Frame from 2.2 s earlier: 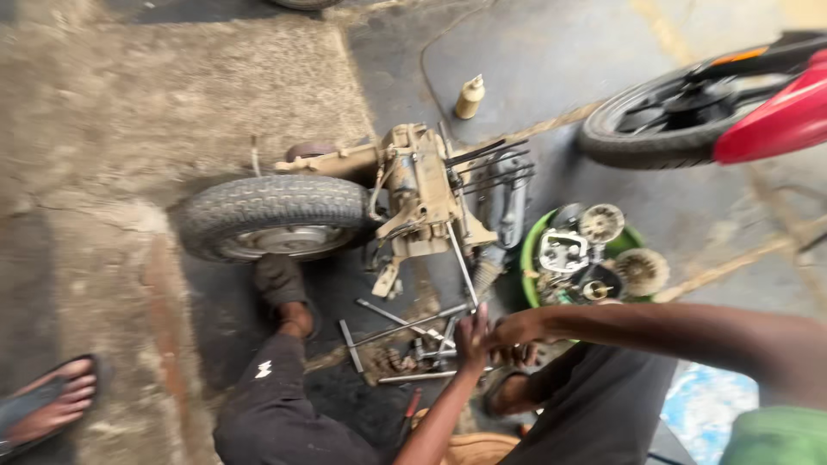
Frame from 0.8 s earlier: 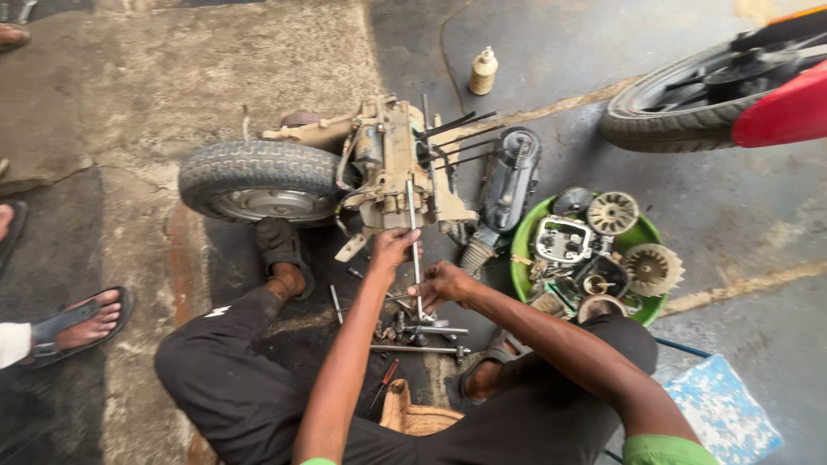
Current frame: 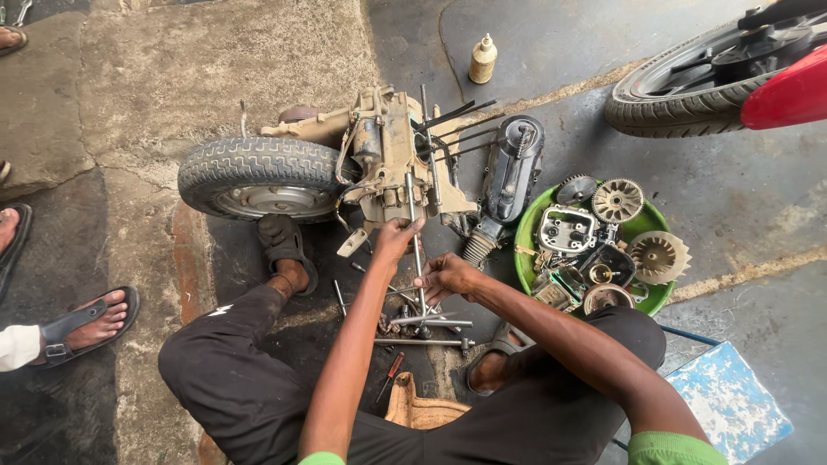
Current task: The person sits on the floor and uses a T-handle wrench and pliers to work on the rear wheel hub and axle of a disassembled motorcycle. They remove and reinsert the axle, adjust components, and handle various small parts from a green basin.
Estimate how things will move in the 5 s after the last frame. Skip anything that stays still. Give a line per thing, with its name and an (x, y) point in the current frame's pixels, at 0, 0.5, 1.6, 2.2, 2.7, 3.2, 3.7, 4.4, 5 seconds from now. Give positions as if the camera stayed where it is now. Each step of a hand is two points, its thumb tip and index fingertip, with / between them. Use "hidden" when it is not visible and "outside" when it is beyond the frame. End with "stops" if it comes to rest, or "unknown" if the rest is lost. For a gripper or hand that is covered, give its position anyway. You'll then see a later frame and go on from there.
steel T-handle socket wrench: (417, 248) (415, 248) (415, 248) (413, 248) (413, 251) (417, 252) (417, 255) (471, 275) (466, 275)
left hand: (419, 221)/(419, 225) (416, 222)/(416, 227) (409, 221)/(412, 227) (412, 222)/(416, 229) (411, 220)/(419, 223) (395, 194)/(392, 195) (390, 192)/(386, 198) (438, 222)/(439, 224) (436, 220)/(432, 218)
right hand: (417, 281)/(422, 281) (413, 285)/(422, 287) (411, 280)/(406, 284) (411, 283)/(419, 284) (409, 283)/(414, 289) (412, 276)/(409, 281) (418, 277)/(413, 275) (479, 309)/(474, 319) (471, 323)/(469, 336)

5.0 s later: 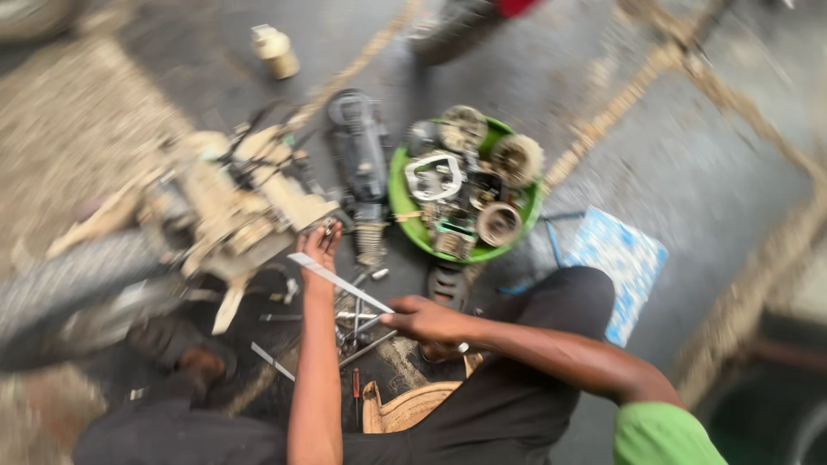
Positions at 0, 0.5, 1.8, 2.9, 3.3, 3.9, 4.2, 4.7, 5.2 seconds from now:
steel T-handle socket wrench: (346, 287) hidden (550, 85) (381, 255) (372, 313) stops
stator coil with cable: (252, 239) (252, 239) (252, 239) (252, 239) (252, 239) (220, 231) (213, 231) (216, 229) (247, 227)
left hand: (321, 232)/(316, 231) (433, 216)/(432, 213) (452, 209)/(449, 211) (206, 241)/(168, 225) (243, 214)/(248, 208) (235, 224)/(215, 205) (230, 215)/(224, 218) (252, 241)/(251, 238) (258, 255)/(258, 254)
right hand: (388, 318)/(394, 330) (395, 229)/(393, 229) (509, 137)/(496, 146) (386, 277)/(387, 283) (361, 279)/(365, 261) (258, 217)/(224, 201) (250, 231)/(232, 210) (275, 224)/(249, 232) (293, 226)/(278, 205)

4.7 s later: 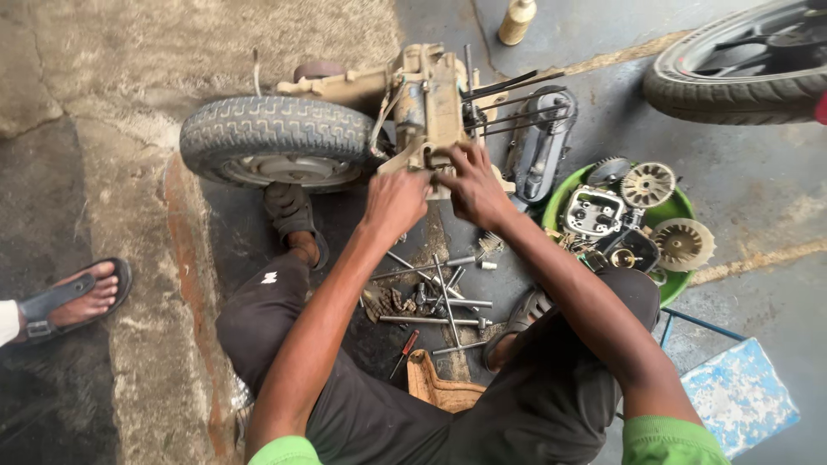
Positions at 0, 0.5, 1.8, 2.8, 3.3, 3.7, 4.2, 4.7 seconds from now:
stator coil with cable: (437, 168) (456, 181) outside (703, 207) (697, 216) stops
left hand: (424, 187)/(422, 183) (425, 203)/(423, 201) (442, 246)/(439, 213) (386, 247)/(379, 239) (387, 247)/(380, 238) (421, 232)/(415, 215) (461, 228)/(455, 201) (403, 230)/(396, 207)
right hand: (459, 186)/(434, 180) (457, 193)/(462, 169) outside (684, 217)/(690, 210) (713, 230)/(708, 219) (761, 206)/(766, 203) (729, 185)/(732, 179) (748, 211)/(741, 205)

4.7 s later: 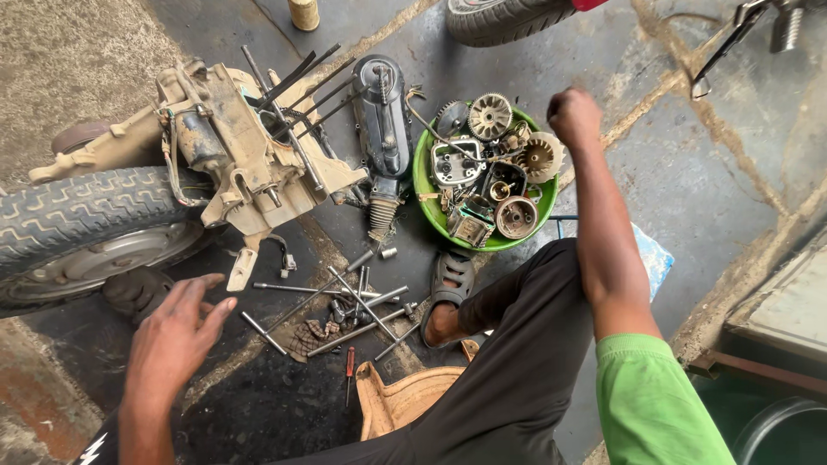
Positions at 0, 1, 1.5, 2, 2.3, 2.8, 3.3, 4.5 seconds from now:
left hand: (230, 302)/(215, 280) (182, 292)/(154, 273) (54, 361)/(15, 338) (111, 333)/(101, 320) (121, 356)/(114, 342) stops
right hand: (558, 115)/(552, 113) (516, 87)/(516, 78) (535, 108)/(525, 105) (534, 115)/(533, 106) (524, 124)/(523, 113) (522, 129)/(525, 112) (519, 133)/(521, 121) (515, 144)/(514, 132)

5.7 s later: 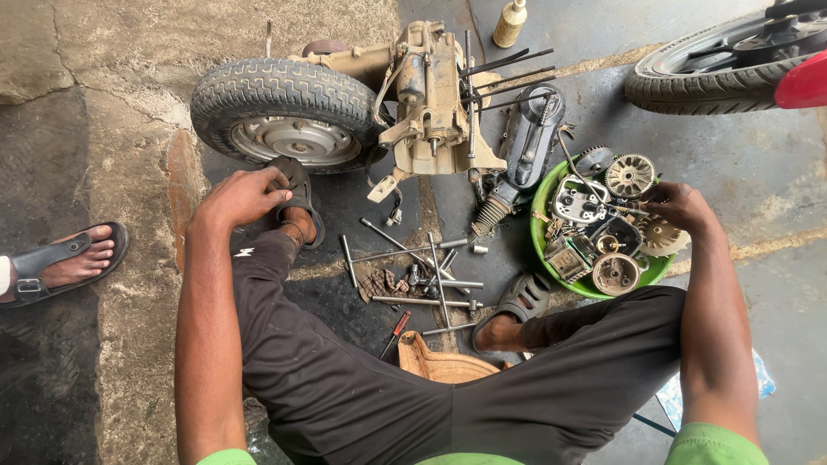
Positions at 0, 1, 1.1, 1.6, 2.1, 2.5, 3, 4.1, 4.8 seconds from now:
steel T-handle socket wrench: (439, 280) (439, 280) (439, 280) (439, 280) (439, 280) (439, 280) (439, 280) (439, 280) (393, 305)
left hand: (286, 195)/(281, 183) (284, 193)/(279, 181) (286, 195)/(280, 184) (360, 142)/(357, 103) (412, 143)/(442, 98) (412, 153)/(438, 107) (418, 129)/(419, 115) (270, 169)/(260, 155) (267, 177)/(261, 165)
right hand: (641, 205)/(641, 193) (638, 204)/(640, 193) (633, 206)/(637, 196) (560, 116)/(576, 66) (467, 110)/(459, 52) (460, 94)/(453, 51) (485, 106)/(484, 93) (457, 220)/(461, 210) (424, 260)/(420, 251)

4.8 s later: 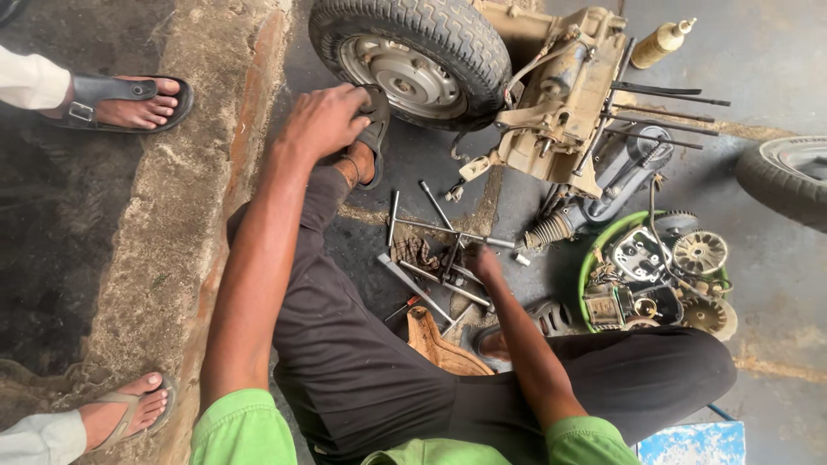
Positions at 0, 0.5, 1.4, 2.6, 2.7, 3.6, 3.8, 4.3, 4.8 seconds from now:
steel T-handle socket wrench: (416, 289) (399, 312) stops
steel T-handle socket wrench: (445, 218) (445, 218) (442, 224) (450, 227) (488, 250) (511, 230) (516, 220) (537, 224) (507, 235)
left hand: (366, 120)/(364, 103) (375, 117)/(373, 101) (375, 129)/(374, 107) (415, 132)/(415, 115) (433, 140)/(432, 125) (519, 233)/(515, 246) (525, 236)/(517, 247) (535, 247)/(532, 251) (510, 249)/(505, 249)
right hand: (463, 258)/(461, 246) (467, 274)/(486, 255) (467, 264)/(471, 253) (477, 271)/(497, 266) (491, 270)/(519, 270) (523, 302)/(535, 313) (513, 295)/(523, 301) (506, 288)/(499, 296) (502, 289)/(501, 296)

